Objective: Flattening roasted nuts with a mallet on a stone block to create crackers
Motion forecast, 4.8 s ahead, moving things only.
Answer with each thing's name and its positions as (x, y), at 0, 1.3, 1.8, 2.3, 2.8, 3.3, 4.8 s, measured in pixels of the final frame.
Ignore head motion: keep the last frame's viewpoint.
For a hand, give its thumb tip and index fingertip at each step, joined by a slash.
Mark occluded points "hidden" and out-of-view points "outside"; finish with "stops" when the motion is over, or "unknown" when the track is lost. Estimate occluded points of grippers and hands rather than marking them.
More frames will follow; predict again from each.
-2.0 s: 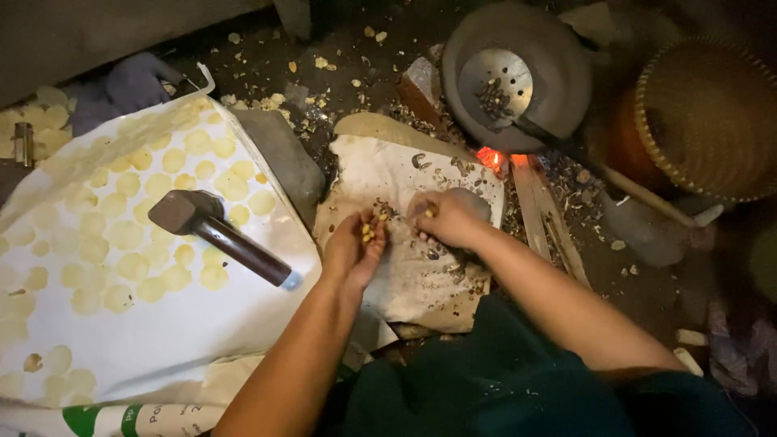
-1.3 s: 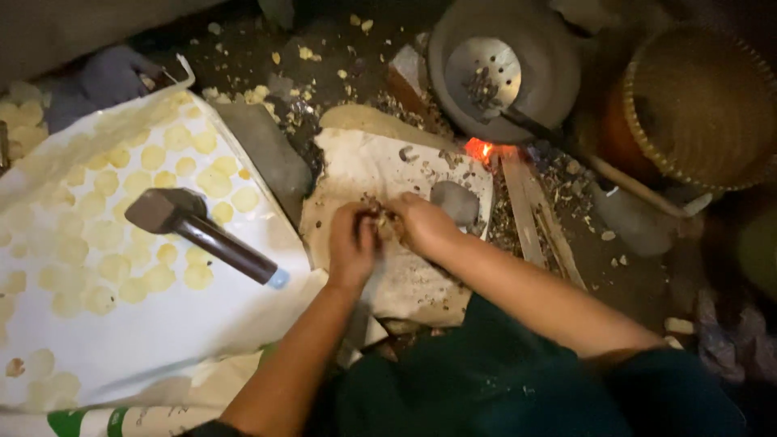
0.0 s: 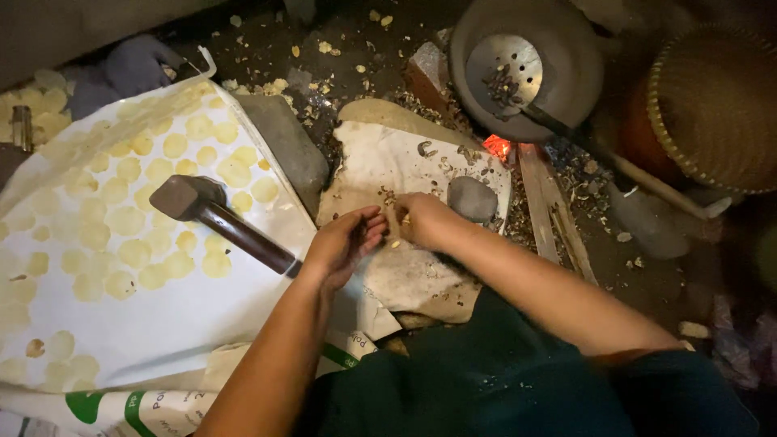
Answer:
dark square-headed mallet: (209, 212) (209, 212) (209, 212) (202, 169) (250, 271) (212, 277) (200, 288)
handful of peeled yellow nuts: hidden (358, 250) hidden hidden hidden (35, 321) (35, 321)
left hand: (357, 212)/(374, 209) (349, 218)/(359, 224) (95, 269)/(106, 278) (79, 256)/(81, 250) (76, 291)/(68, 285) (172, 300)/(170, 295) (104, 322)/(82, 318)
right hand: (400, 233)/(392, 213) (363, 242)/(355, 215) (238, 260)/(252, 222) (199, 199)/(226, 176) (244, 297)/(270, 281) (215, 312)/(239, 292) (196, 315)/(221, 291)

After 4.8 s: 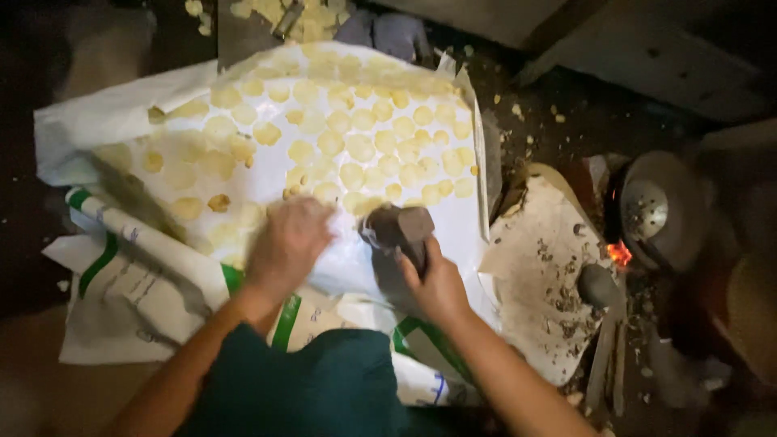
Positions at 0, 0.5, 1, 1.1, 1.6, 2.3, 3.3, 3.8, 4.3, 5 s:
dark square-headed mallet: (409, 238) (443, 221) (379, 237) (377, 228) (383, 217) (351, 222) (326, 214) (320, 190) (283, 159) (275, 183)
left hand: (330, 221)/(324, 208) (342, 231)/(351, 224) (315, 197)/(307, 171) (306, 190)/(308, 178) (319, 221)/(325, 201) (287, 196)/(288, 182) (259, 184)/(246, 164) (262, 168)/(254, 163) (237, 180)/(238, 173) (217, 191)/(212, 172)
right hand: (397, 257)/(416, 249) (423, 247)/(443, 249) (375, 259)/(398, 241) (375, 252)/(396, 236) (378, 251)/(398, 245) (352, 251)/(373, 237) (329, 248)/(351, 232) (321, 218)/(343, 208) (292, 188)/(315, 176) (281, 211)/(306, 197)

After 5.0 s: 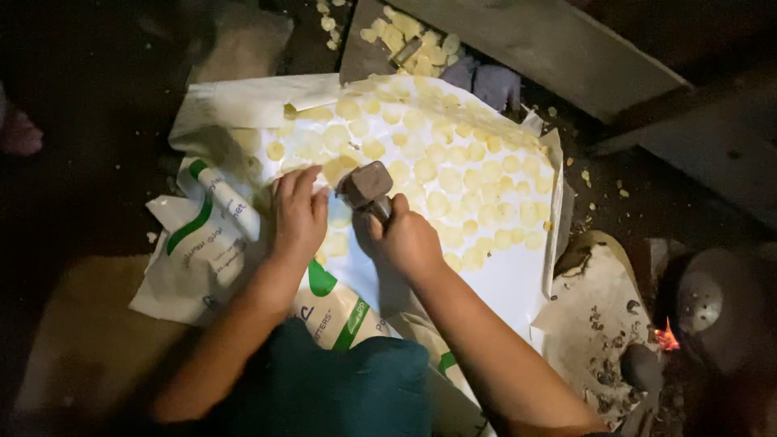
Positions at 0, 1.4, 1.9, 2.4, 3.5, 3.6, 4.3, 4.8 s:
dark square-headed mallet: (373, 193) (386, 218) (489, 310) (623, 289) (539, 266) (524, 269) (514, 276) (493, 279)
white plastic sack sheet with flattened crackers: (364, 206) (364, 206) (364, 206) (364, 206) (364, 206) (364, 206) (391, 202) (400, 166)
left hand: (323, 189)/(325, 170) (328, 265)/(321, 252) (349, 251)/(354, 236) (504, 264)/(525, 243) (345, 152)/(338, 131) (348, 136)/(347, 113) (353, 122)/(351, 115) (378, 28)/(380, 23)
right hand: (373, 219)/(395, 212) (385, 246)/(406, 232) (478, 332)/(493, 324) (592, 306)/(592, 330) (526, 289)/(539, 284) (515, 293)/(535, 276) (502, 296)/(523, 284) (490, 306)/(507, 289)

